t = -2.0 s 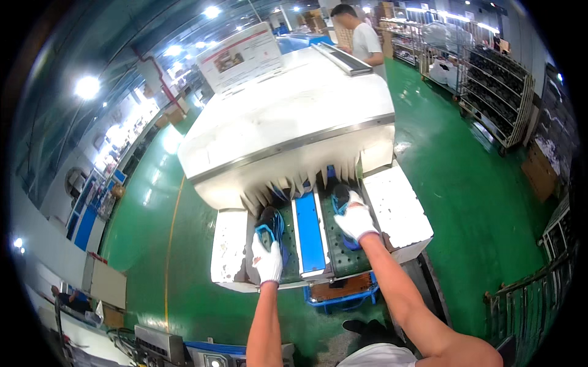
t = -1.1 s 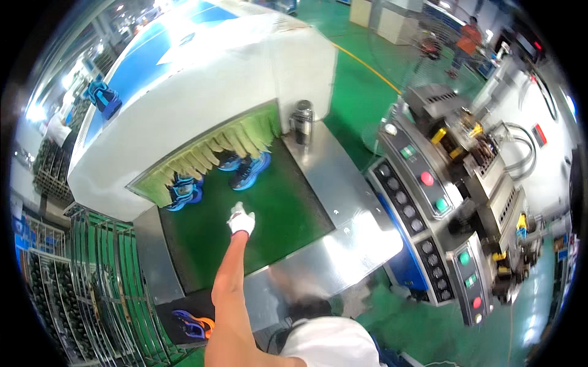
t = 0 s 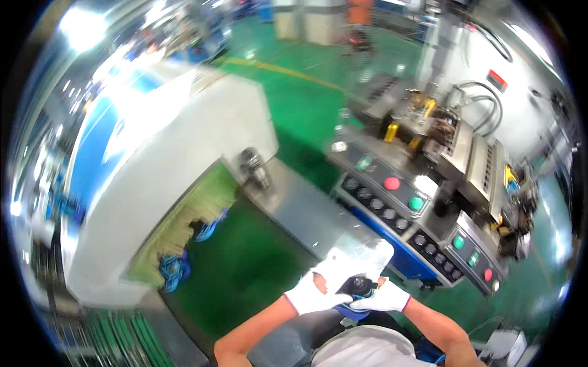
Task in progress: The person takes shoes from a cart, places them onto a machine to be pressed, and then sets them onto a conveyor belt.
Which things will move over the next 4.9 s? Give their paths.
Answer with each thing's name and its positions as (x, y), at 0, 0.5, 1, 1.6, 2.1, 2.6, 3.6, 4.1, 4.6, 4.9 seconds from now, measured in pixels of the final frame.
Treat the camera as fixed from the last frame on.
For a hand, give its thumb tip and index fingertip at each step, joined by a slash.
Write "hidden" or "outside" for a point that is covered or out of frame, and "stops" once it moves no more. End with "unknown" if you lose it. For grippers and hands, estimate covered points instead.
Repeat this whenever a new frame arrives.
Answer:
black and blue sneaker: (356, 294) (476, 232) (473, 221) (475, 216) (474, 205) (414, 129) (422, 118) stops
black and blue sneaker: hidden (439, 110) (439, 110) (423, 124) (414, 128) (350, 198) (322, 274) stops
black and blue sneaker: (175, 273) (175, 273) (175, 273) (175, 273) (175, 273) (175, 273) (175, 273) (178, 277) (328, 286) (455, 281)
left hand: (353, 298)/(356, 270) (392, 196)/(386, 173) (406, 149)/(395, 131) (412, 131)/(399, 117) (402, 121)/(391, 123) (320, 216)/(307, 203) (323, 295)/(317, 288) (172, 276)/(169, 276) (334, 281)/(330, 276) (448, 260)/(463, 235)
right hand: (353, 306)/(351, 282) (464, 265)/(456, 243) (462, 254)/(463, 250) (464, 254)/(460, 246) (470, 235)/(467, 228) (407, 126)/(408, 125) (399, 229)/(405, 197) (413, 284)/(424, 268) (330, 303)/(331, 277) (434, 292)/(434, 278)

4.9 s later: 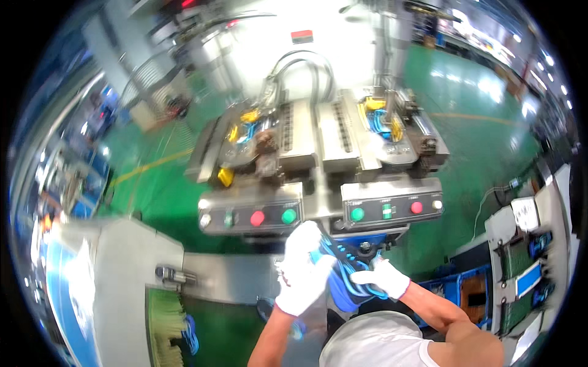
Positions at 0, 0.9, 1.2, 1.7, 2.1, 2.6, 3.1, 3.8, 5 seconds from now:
black and blue sneaker: (273, 312) (273, 312) (273, 312) (273, 312) (273, 312) (275, 310) (362, 276) (532, 260) hidden
black and blue sneaker: (342, 272) (444, 205) (406, 137) (387, 143) (386, 122) stops
black and blue sneaker: (379, 123) (372, 139) (364, 180) (289, 296) (287, 295) (291, 293) (395, 287) (531, 311) hidden
left hand: (325, 256)/(315, 228) (367, 136)/(363, 139) (345, 200)/(332, 185) (303, 307)/(282, 311) (306, 303)/(286, 302) (291, 318)/(272, 319) (363, 304)/(349, 285) (528, 270)/(531, 250) (188, 324)/(185, 326)
right hand: (352, 279)/(349, 264) (443, 232)/(442, 232) (406, 143)/(403, 143) (378, 140)/(380, 138) (356, 235)/(345, 211) (300, 304)/(306, 295) (393, 294)/(396, 303) (529, 310)/(531, 317) (410, 275)/(412, 265)

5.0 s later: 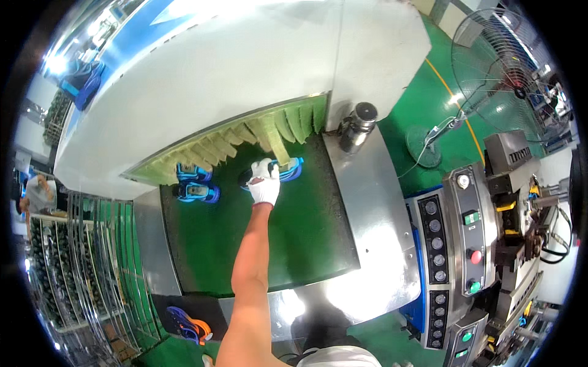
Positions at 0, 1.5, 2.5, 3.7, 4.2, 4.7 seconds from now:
black and blue sneaker: (531, 200) (531, 200) (522, 206) (395, 263) (362, 276) (367, 280)
black and blue sneaker: (274, 172) (485, 335) (491, 325) (502, 200) (507, 198) (525, 194)
left hand: (276, 166)/(269, 161) (494, 252)/(501, 230) (508, 198)/(509, 178) (382, 275)/(372, 255) (368, 288)/(358, 275) (258, 235)/(235, 227)
right hand: (395, 365)/(402, 362) (473, 348)/(476, 333) (478, 342)/(484, 323) (503, 192)/(504, 192) (510, 185)/(508, 183) (454, 281)/(477, 260)

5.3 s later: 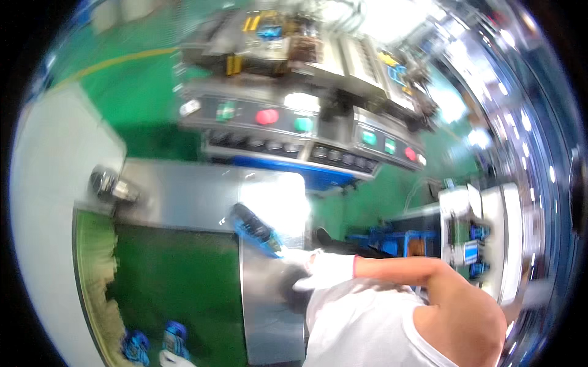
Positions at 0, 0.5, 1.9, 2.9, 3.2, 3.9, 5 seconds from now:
black and blue sneaker: (256, 231) (256, 231) (256, 231) (260, 224) (273, 213) (463, 233) hidden
black and blue sneaker: (397, 74) (397, 74) (348, 185) (280, 207) (317, 208) (471, 277) hidden
black and blue sneaker: (175, 341) (381, 200) (368, 88) (399, 82) stops
left hand: (164, 352)/(161, 352) (371, 184)/(382, 164) (330, 209)/(312, 198) (285, 234)/(259, 237) (290, 232)/(262, 228) (458, 240)/(460, 226) (177, 334)/(166, 351)
right hand: (298, 286)/(284, 255) (358, 212)/(353, 198) (373, 87)/(374, 90) (286, 230)/(296, 221) (320, 214)/(322, 216) (464, 277)/(462, 287) (377, 236)/(380, 225)

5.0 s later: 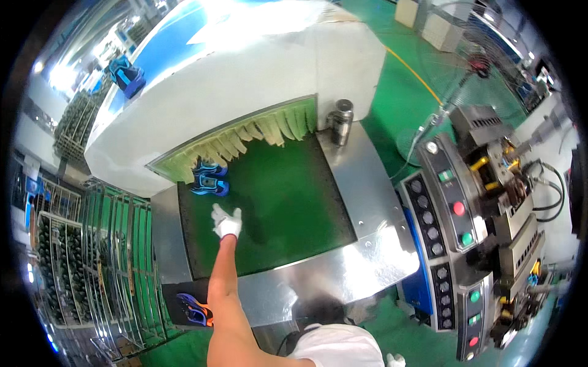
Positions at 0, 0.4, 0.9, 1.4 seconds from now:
black and blue sneaker: (210, 186) (212, 183) (323, 252) (464, 298)
left hand: (238, 208)/(216, 200) (200, 179)/(196, 176) (324, 251)/(322, 248) (465, 223)/(478, 203)
right hand: (387, 355)/(396, 354) (409, 344)/(414, 344) (325, 273)/(330, 258) (464, 313)/(463, 294)

